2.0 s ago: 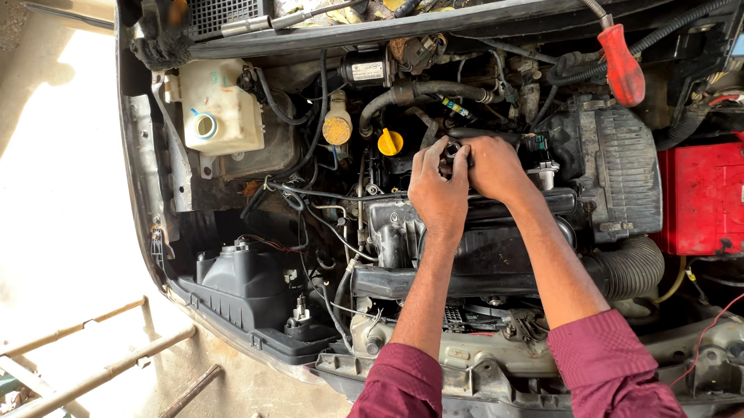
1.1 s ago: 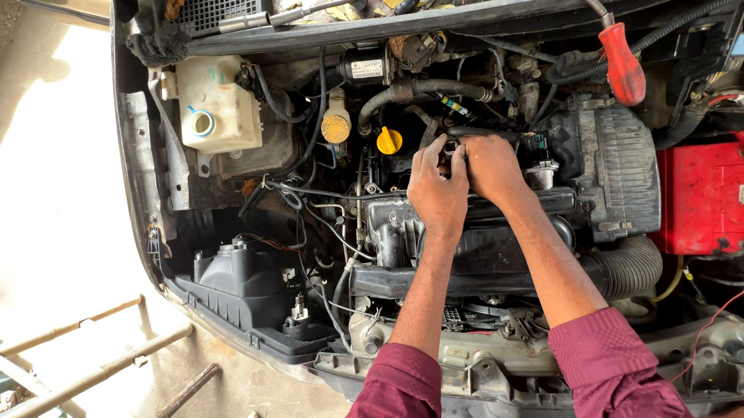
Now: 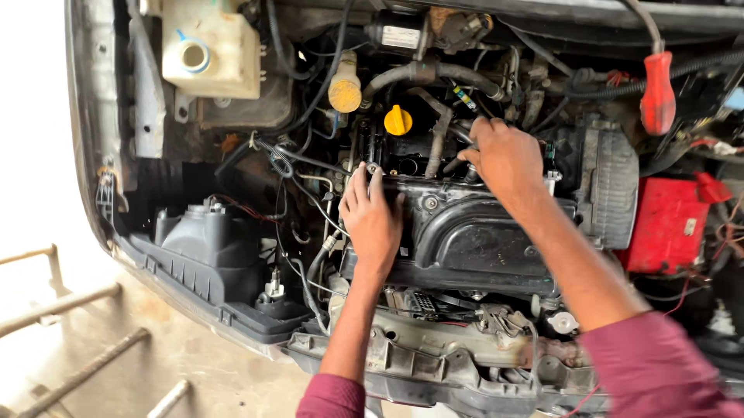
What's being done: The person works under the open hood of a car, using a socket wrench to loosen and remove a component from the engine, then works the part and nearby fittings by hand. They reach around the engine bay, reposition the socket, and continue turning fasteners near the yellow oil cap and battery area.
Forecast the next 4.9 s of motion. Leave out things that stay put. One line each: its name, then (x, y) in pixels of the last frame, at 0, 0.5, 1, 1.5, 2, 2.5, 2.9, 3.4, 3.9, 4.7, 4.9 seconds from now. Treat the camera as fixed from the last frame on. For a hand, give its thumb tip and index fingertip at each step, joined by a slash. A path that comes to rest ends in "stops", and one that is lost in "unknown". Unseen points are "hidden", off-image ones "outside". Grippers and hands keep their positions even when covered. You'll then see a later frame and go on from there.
long metal socket extension bar: (463, 136) (475, 136) (468, 138) (462, 141) (546, 166) (568, 149) (550, 140) (553, 131) (525, 157) (517, 180) (518, 167)
left hand: (409, 194)/(387, 168) (420, 180)/(393, 152) (410, 140)/(375, 122) (399, 140)/(380, 133) (396, 145)/(380, 145) (395, 147)/(381, 153) (397, 150)/(383, 159) stops
right hand: (461, 158)/(477, 139) (492, 162)/(501, 155) (486, 172)/(501, 167) (461, 176)/(478, 173) (586, 187)/(598, 193) (654, 137)/(627, 176) (602, 124)/(605, 168) (593, 120)/(604, 162) (517, 148)/(544, 164) (517, 189)/(498, 169) (517, 182)/(511, 161)

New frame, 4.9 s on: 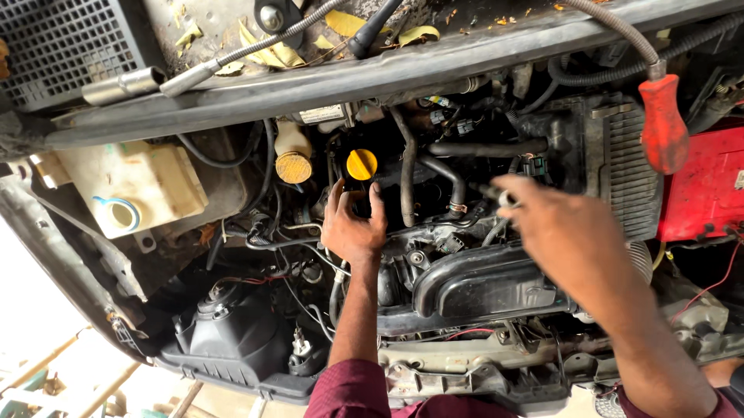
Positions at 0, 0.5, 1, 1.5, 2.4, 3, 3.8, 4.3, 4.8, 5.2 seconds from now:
long metal socket extension bar: (505, 197) (493, 185) (494, 193) (495, 192) (505, 191) (515, 190) (514, 196) (508, 205) (484, 168) (486, 153)
left hand: (374, 186)/(363, 196) (374, 186)/(363, 198) (374, 185)/(361, 197) (374, 185)/(361, 197) (373, 185)/(361, 198) (375, 185)/(363, 198) (375, 184)/(363, 195) (373, 183)/(360, 195) (380, 191)/(361, 182) (520, 162)/(489, 149)
right hand: (506, 218)/(496, 190) (510, 207)/(499, 193) (494, 208)/(518, 200) (492, 209)/(496, 175) (482, 200)/(480, 181) (481, 198)/(493, 181) (487, 201)/(504, 183) (478, 199)/(493, 186) (471, 186)/(498, 185) (493, 168)/(494, 147)

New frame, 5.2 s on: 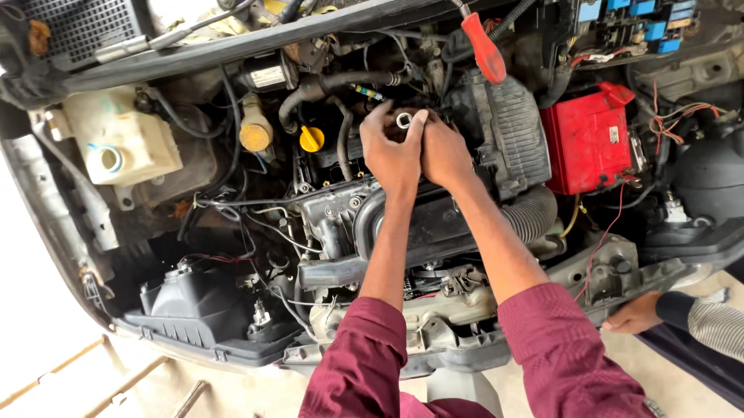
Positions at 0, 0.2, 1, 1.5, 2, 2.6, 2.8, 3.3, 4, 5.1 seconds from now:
left hand: (421, 114)/(399, 108) (418, 120)/(401, 113) (416, 127)/(405, 117) (417, 129)/(405, 108) (418, 132)/(399, 114) (416, 130)/(403, 119) (416, 132)/(400, 111) (415, 133)/(402, 111) (413, 134)/(395, 126) (414, 132)/(397, 124)

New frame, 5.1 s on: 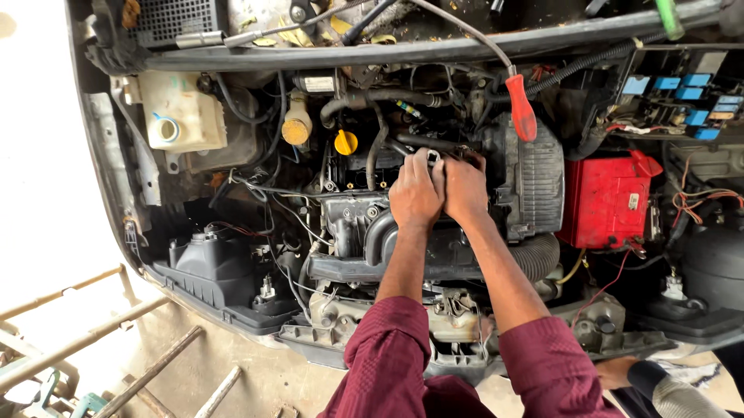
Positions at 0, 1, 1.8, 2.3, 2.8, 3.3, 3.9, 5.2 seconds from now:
left hand: (441, 161)/(427, 150) (442, 165)/(427, 160) (444, 165)/(424, 165) (445, 163)/(424, 164) (442, 169)/(426, 173) (422, 171)/(423, 160) (437, 174)/(435, 157) (454, 174)/(453, 161)
right hand: (439, 169)/(439, 159) (440, 168)/(441, 163) (439, 172)/(441, 171) (440, 170)/(439, 167) (441, 170)/(442, 147) (433, 173)/(438, 149) (434, 165)/(446, 150) (446, 163)/(466, 151)

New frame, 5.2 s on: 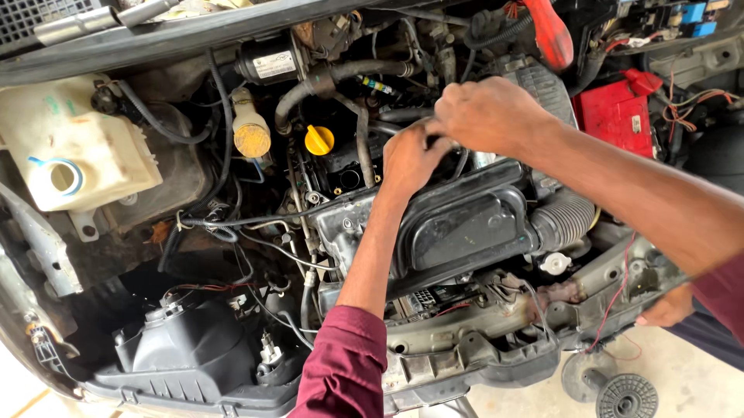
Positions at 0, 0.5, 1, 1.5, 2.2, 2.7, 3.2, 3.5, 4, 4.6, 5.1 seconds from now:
long metal socket extension bar: (432, 130) (440, 125) (438, 123) (430, 127) (438, 134) (431, 134) (430, 138) (441, 132) (432, 137) (450, 128) hidden
left hand: (454, 140)/(447, 127) (456, 137)/(444, 126) (447, 138)/(438, 125) (444, 140)/(434, 128) (448, 146)/(440, 135) (446, 146)/(434, 133) (448, 147)/(438, 130) (449, 145)/(440, 129) (445, 145)/(441, 127) (458, 141)/(449, 122) (468, 147)/(459, 129)
right hand: (443, 130)/(463, 110) (477, 120)/(462, 110) (441, 135)/(465, 112) (437, 134)/(472, 117) (452, 138)/(468, 112) (449, 145)/(462, 112) (443, 143)/(469, 122) (446, 145)/(472, 117) (440, 146)/(459, 115) (449, 137)/(477, 115) (439, 94)/(442, 62)

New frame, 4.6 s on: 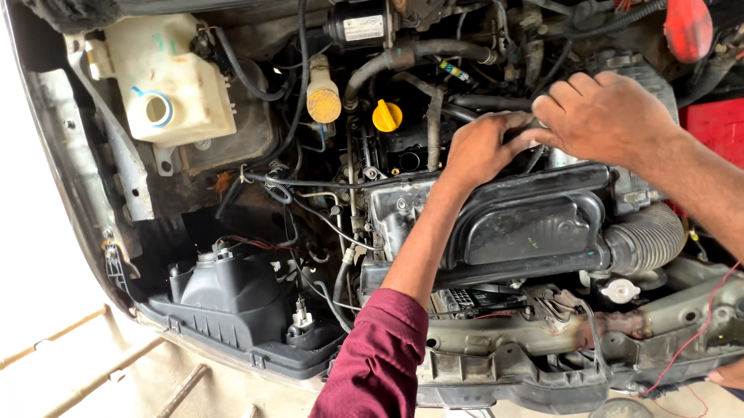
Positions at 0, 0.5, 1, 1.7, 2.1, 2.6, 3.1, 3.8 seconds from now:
left hand: (535, 139)/(528, 118) (545, 148)/(538, 127) (579, 92)/(553, 132) (539, 96)/(522, 134) (548, 86)/(526, 114) (521, 82)/(514, 121) (502, 88)/(508, 130) (557, 87)/(541, 120)
right hand: (527, 132)/(565, 113) (532, 80)/(538, 50) (668, 75)/(632, 54) (569, 127)/(580, 129) (534, 135)/(541, 114) (532, 137)/(537, 113) (529, 139)/(540, 116) (547, 131)/(549, 119)

